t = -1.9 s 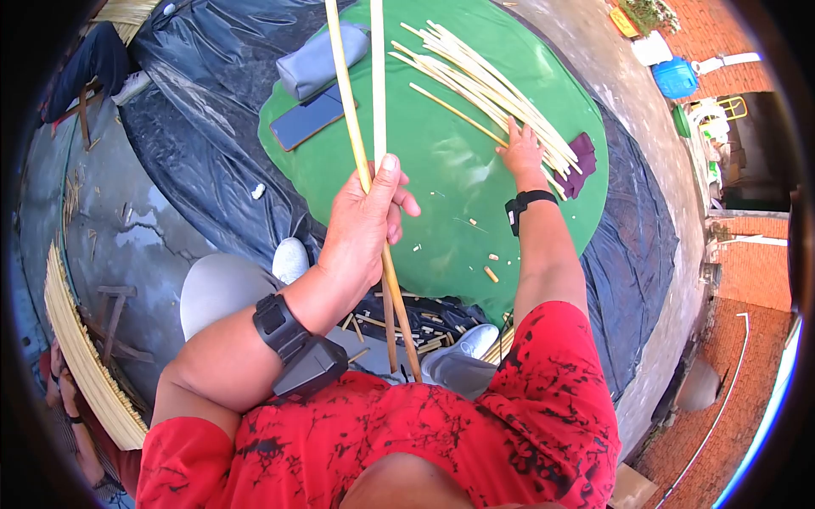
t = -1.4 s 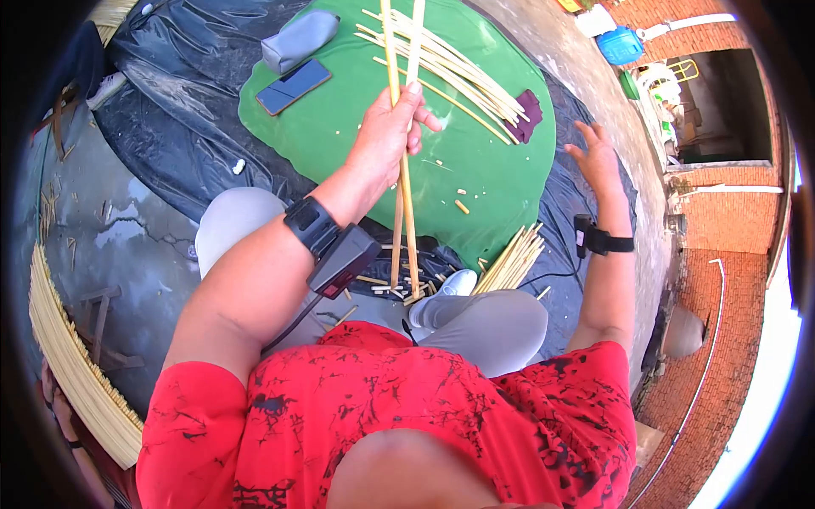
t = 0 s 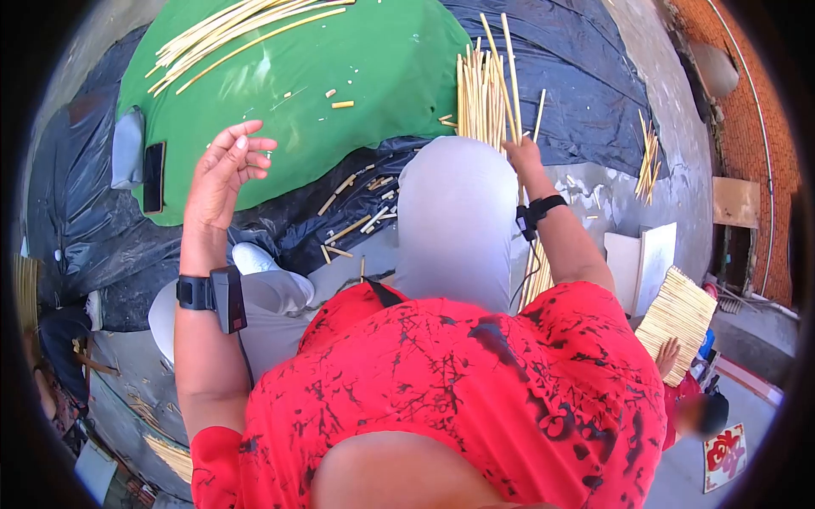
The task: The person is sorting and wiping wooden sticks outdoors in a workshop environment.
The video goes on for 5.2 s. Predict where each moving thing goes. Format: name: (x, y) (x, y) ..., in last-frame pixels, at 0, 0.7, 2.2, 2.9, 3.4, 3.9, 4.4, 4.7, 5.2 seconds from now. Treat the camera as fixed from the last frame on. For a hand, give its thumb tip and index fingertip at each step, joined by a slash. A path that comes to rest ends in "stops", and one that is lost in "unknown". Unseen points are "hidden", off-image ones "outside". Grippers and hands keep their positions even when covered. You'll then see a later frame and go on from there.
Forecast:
bundle of wooden sticks: (537, 270) (537, 270) (544, 264) (526, 262) (505, 266) (509, 275) (551, 251) (558, 184) (468, 88)
left hand: (243, 135)/(260, 124) (279, 131)/(288, 129) (252, 218)/(245, 216) (258, 201)/(258, 198) (277, 210)/(276, 211) (284, 210)/(285, 210) (277, 164)/(280, 156) (285, 199)/(281, 183) (287, 237)/(280, 215)
right hand: (503, 142)/(509, 148) (490, 180)/(495, 174) (558, 261)/(566, 262) (511, 271)/(537, 265) (490, 283)/(514, 273) (499, 285)/(512, 280) (537, 265)/(545, 260) (547, 198)/(552, 191) (463, 98)/(462, 87)

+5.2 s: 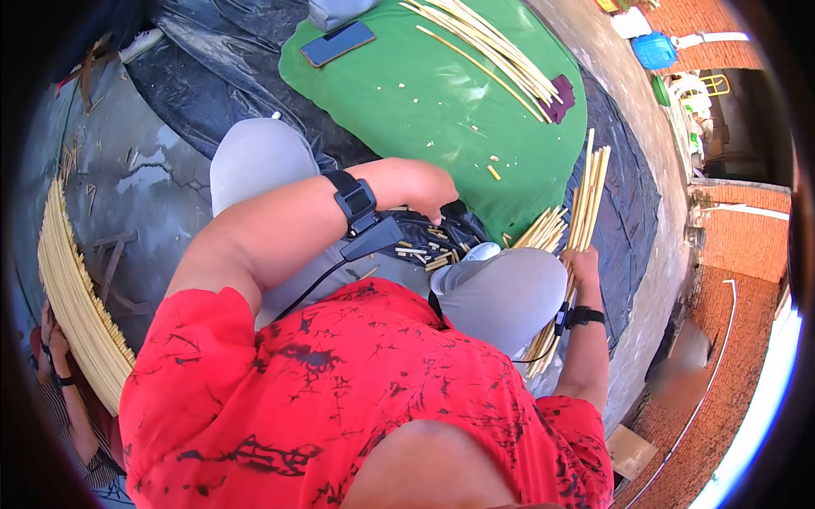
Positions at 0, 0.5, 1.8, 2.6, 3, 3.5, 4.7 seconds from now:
bundle of wooden sticks: (577, 252) (476, 106) (442, 102) (449, 119) stops
bundle of wooden sticks: (470, 374) (470, 374) (470, 374) (470, 374) (451, 376) (453, 373) (454, 367)
left hand: (434, 223)/(437, 203) (435, 217)/(435, 215) (437, 228)/(438, 222) (410, 220)/(421, 204) (390, 149)/(397, 122) (228, 51)/(202, 62) (231, 46)/(204, 51)
right hand: (565, 252)/(567, 246) (478, 120)/(481, 99) (440, 120)/(458, 78) (498, 360)/(500, 365) (441, 368)/(457, 368) (430, 371)/(461, 372) (441, 366)/(451, 370)

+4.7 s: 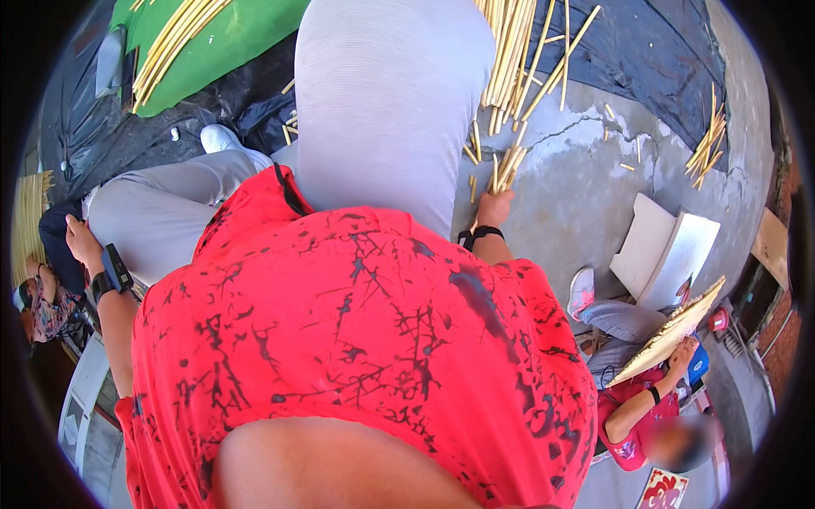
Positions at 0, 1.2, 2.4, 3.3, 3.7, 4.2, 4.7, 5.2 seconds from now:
bundle of wooden sticks: (176, 38) (176, 38) hidden outside outside stops
bundle of wooden sticks: (497, 191) outside hidden outside stops
left hand: (70, 213)/(75, 219) (184, 105)/(185, 73) (179, 135)/(182, 107) (180, 139)/(181, 108) (174, 130)/(176, 96) (183, 117)/(183, 83) (175, 87)/(169, 44) unknown

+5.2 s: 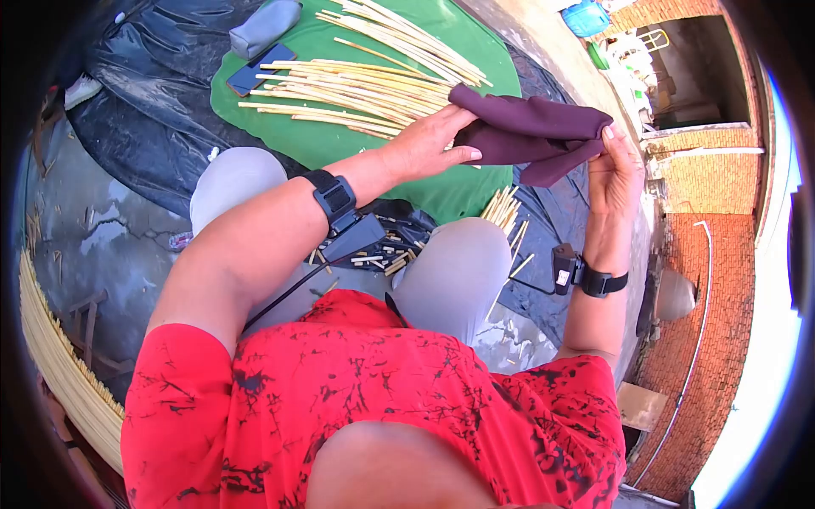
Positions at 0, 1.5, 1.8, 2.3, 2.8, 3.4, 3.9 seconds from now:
purple cloth: (528, 131) (426, 298) (443, 235) (431, 211) (474, 191) (491, 187) (560, 201)
single wooden stick: hidden (395, 138) (395, 139) (407, 132) (516, 192) (505, 138) (429, 153)
left hand: (476, 158)/(489, 103) (365, 150)/(365, 140) (371, 142)/(375, 132) (387, 126)/(383, 122) (436, 197)/(425, 204) (420, 149)/(419, 161) (357, 154)/(347, 161)
right hand: (609, 130)/(609, 119) (415, 285)/(383, 300) (457, 209)/(428, 209) (449, 189)/(424, 184) (497, 177)/(488, 173) (530, 178)/(511, 163) (587, 192)/(582, 188)

